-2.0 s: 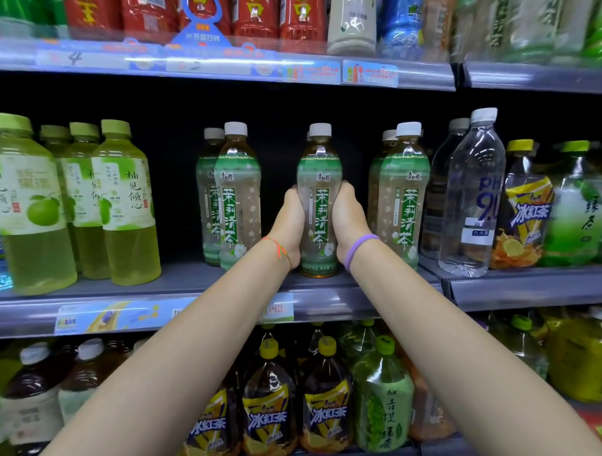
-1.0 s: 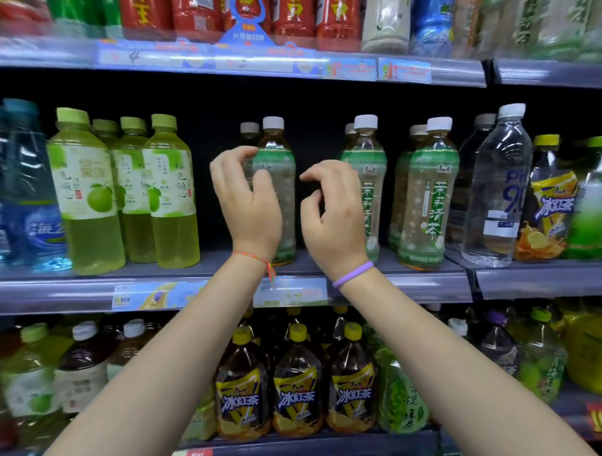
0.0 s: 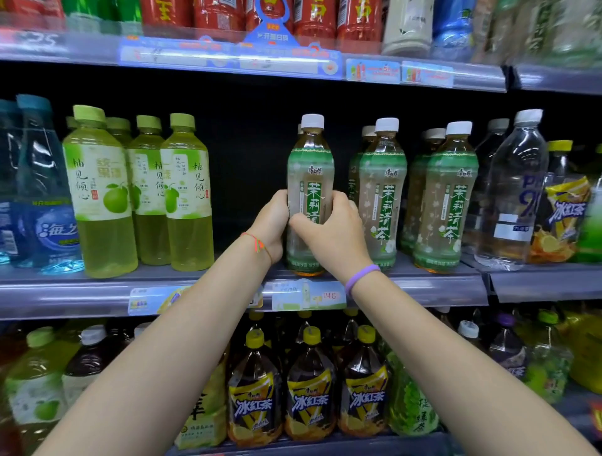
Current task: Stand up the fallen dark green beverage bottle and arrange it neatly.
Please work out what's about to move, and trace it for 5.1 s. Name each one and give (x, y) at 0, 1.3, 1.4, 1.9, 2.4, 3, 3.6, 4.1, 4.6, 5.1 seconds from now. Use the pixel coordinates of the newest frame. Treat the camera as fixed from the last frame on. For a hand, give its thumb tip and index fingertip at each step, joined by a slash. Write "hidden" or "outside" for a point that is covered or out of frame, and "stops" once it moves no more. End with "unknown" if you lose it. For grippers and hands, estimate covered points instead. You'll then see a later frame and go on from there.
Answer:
lime-green pomelo drink bottle: (187, 194) (190, 190) (192, 191) (227, 193) (226, 196) stops
lime-green pomelo drink bottle: (148, 192) (148, 192) (148, 192) (148, 192) (185, 185) (207, 189) (193, 182) stops
lime-green pomelo drink bottle: (101, 193) (101, 193) (101, 193) (101, 193) (101, 193) (101, 193) (101, 193) (100, 187) (156, 192) (159, 195)
lime-green pomelo drink bottle: (122, 165) (122, 165) (122, 165) hidden hidden hidden hidden hidden (140, 184) (170, 184)
left hand: (302, 201)/(311, 213) (155, 211)/(162, 199) (165, 217)/(169, 199) (172, 198)/(144, 186) (183, 188)/(168, 192) (222, 206)/(216, 193) (177, 202)/(192, 188) (84, 228)/(78, 194) (115, 220)/(111, 197) (131, 189)/(131, 197)
right hand: (294, 216)/(311, 206) (165, 215)/(197, 201) (167, 214)/(202, 199) (196, 212)/(233, 202) (192, 198)/(229, 197) (189, 209)/(223, 194) (194, 203)/(244, 178) (95, 236)/(133, 205) (121, 228)/(173, 211) (127, 226)/(180, 193)

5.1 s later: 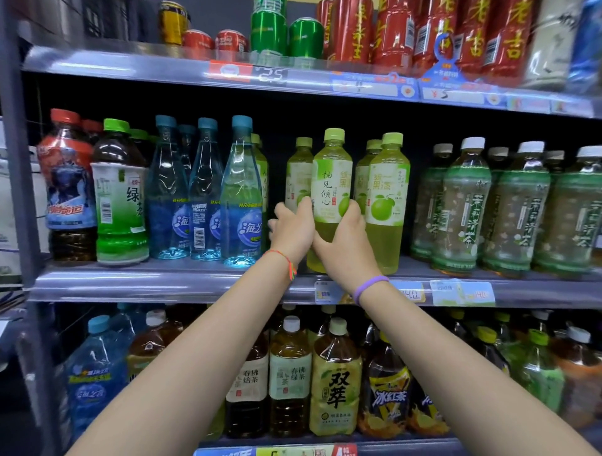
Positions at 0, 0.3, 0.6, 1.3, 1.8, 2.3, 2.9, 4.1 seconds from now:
lime-green pomelo drink bottle: (387, 204) (387, 204) (387, 204) (387, 204) (386, 202) (393, 203) (401, 202) (404, 204)
lime-green pomelo drink bottle: (363, 193) (363, 193) (363, 193) (363, 193) (363, 193) (373, 191) (385, 188) (383, 196)
lime-green pomelo drink bottle: (330, 201) (332, 199) (340, 199) stops
lime-green pomelo drink bottle: (299, 193) (303, 193) (318, 187) hidden hidden hidden hidden (326, 188)
left hand: (306, 196)/(284, 203) (307, 193)/(305, 208) (321, 193)/(339, 204) (380, 206)/(386, 202) (418, 211)/(354, 204) (412, 217)/(388, 207) (434, 213)/(381, 207) (319, 194)/(344, 205)
right hand: (308, 227)/(344, 200) (315, 228)/(357, 189) (321, 228)/(365, 187) (387, 220)/(403, 204) (385, 237)/(392, 214) (388, 235)/(397, 216) (389, 237)/(400, 216) (331, 235)/(357, 215)

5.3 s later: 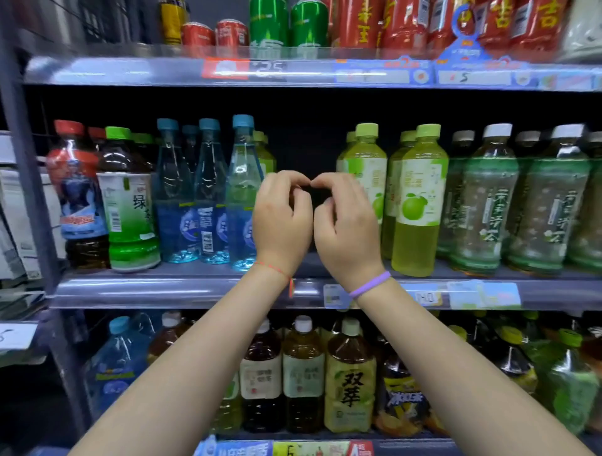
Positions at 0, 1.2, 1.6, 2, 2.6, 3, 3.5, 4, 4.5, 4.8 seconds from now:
lime-green pomelo drink bottle: (264, 165) (264, 165) (264, 165) (264, 165) (258, 188) (283, 191) (315, 194) (313, 195) (303, 197) (304, 197)
lime-green pomelo drink bottle: (268, 188) (268, 188) (268, 188) (268, 188) (268, 188) (268, 188) (266, 185) (279, 188) (280, 193) (288, 178)
blue drink bottle: (244, 193) (191, 167) (202, 184) (194, 193) stops
left hand: (295, 193)/(301, 183) (199, 190)/(158, 147) (207, 203)/(167, 163) (201, 207)/(172, 168) (275, 210)/(255, 206) (277, 205)/(275, 207) (270, 198)/(247, 200) (289, 199)/(265, 198) (295, 184)/(305, 191) (294, 186)/(314, 197)
right hand: (326, 203)/(313, 188) (187, 229)/(197, 210) (197, 239)/(209, 219) (200, 243)/(209, 225) (279, 220)/(271, 217) (272, 213)/(297, 203) (295, 219)/(328, 206) (297, 222)/(327, 207) (283, 229)/(315, 210) (284, 228)/(314, 215)

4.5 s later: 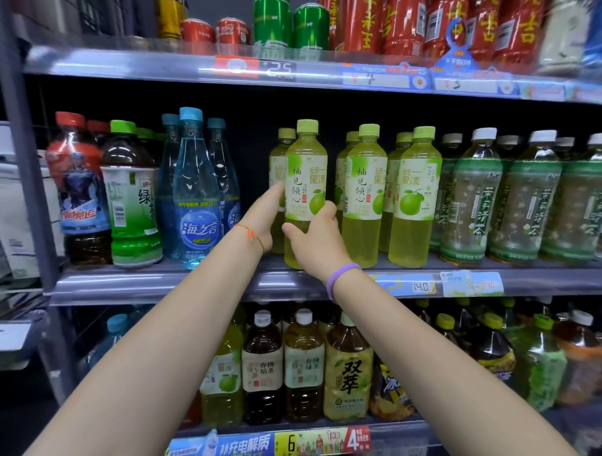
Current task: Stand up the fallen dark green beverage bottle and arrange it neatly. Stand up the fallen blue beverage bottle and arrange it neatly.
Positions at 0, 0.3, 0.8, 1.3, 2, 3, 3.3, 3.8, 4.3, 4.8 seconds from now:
lime-green pomelo drink bottle: (280, 190) (289, 175) (292, 180) (294, 185) stops
blue drink bottle: (196, 190) (196, 190) (196, 190) (195, 187) (254, 189) (255, 190) stops
blue drink bottle: (226, 183) (226, 183) (226, 183) (226, 183) (215, 182) (244, 178) (247, 177) (242, 178) (237, 180) (237, 180)
blue drink bottle: (167, 186) (167, 186) (167, 186) (167, 186) (167, 186) (167, 186) (167, 186) (167, 186) (181, 183) (184, 190)
left hand: (296, 181)/(304, 188) (296, 183)/(315, 193) (297, 191)/(317, 201) (213, 215)/(176, 182) (234, 203)/(206, 191) (236, 185)/(262, 207) (245, 186)/(270, 205) (182, 199)/(190, 185) (184, 202)/(174, 182) (167, 209)/(160, 174)
right hand: (286, 224)/(316, 206) (288, 223)/(315, 211) (310, 221)/(333, 181) (239, 239)/(236, 216) (239, 236)/(273, 206) (241, 234)/(280, 205) (247, 236)/(291, 200) (207, 230)/(206, 207) (196, 217)/(206, 217) (175, 224)/(194, 219)

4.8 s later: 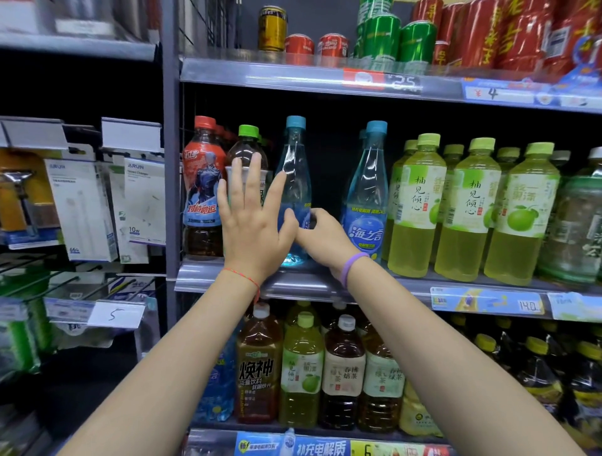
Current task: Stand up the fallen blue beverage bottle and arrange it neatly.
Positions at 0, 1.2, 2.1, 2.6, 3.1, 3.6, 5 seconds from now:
blue drink bottle: (367, 197) (367, 197) (367, 197) (367, 196) (355, 196) (359, 196) (349, 196)
blue drink bottle: (352, 188) (352, 188) (352, 188) hidden hidden hidden (337, 167)
blue drink bottle: (294, 192) (287, 190) (291, 189) (308, 192) (317, 193) (321, 193) (310, 193)
blue drink bottle: hidden hidden (313, 187) (331, 170) stops
left hand: (282, 209)/(276, 176) (298, 227)/(281, 180) (304, 236)/(280, 188) (319, 238)/(290, 182) (330, 234)/(295, 181) (304, 176)/(304, 190) (298, 190)/(292, 189)
right hand: (285, 224)/(296, 220) (309, 186)/(286, 198) (325, 194)/(323, 192) (365, 219)/(388, 207) (375, 201)/(366, 213) (387, 194)/(371, 212) (366, 204)/(353, 210)

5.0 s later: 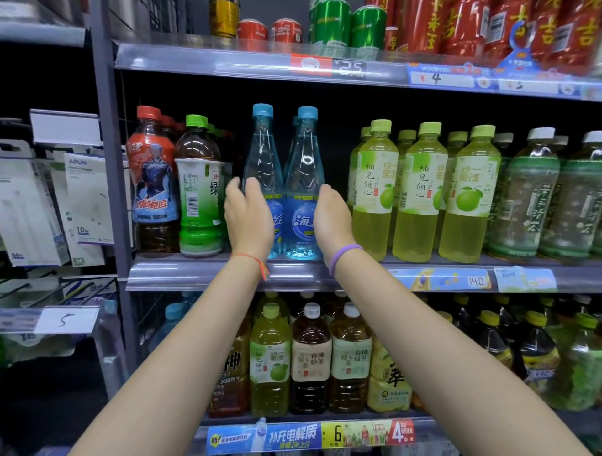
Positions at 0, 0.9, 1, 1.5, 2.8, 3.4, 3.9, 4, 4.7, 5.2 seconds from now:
lime-green pomelo drink bottle: (470, 196) (470, 196) (470, 196) (470, 196) (473, 194) (449, 194) (441, 194) (437, 194) (452, 189) (473, 193)
lime-green pomelo drink bottle: (451, 183) (451, 183) (451, 183) (451, 183) (451, 183) (444, 176) (438, 170) (437, 167) (453, 152) hidden
lime-green pomelo drink bottle: (420, 193) (412, 193) (409, 192) (403, 193) (405, 184) stops
blue drink bottle: (292, 155) (317, 178) stops
left hand: (250, 180)/(247, 180) (395, 193)/(351, 186) (397, 192)/(355, 185) (385, 168)/(346, 179) (454, 213)/(449, 165) (440, 212)/(437, 166) (436, 212)/(438, 169) (436, 211)/(439, 169) (473, 207)/(470, 178) (550, 195)/(501, 169)
right hand: (321, 192)/(309, 198) (441, 185)/(418, 197) (438, 182)/(412, 195) (429, 179)/(399, 187) (497, 178)/(495, 166) (480, 181)/(439, 194) (465, 179)/(426, 189) (454, 190)/(423, 193) (464, 196)/(443, 192) (599, 192)/(601, 168)

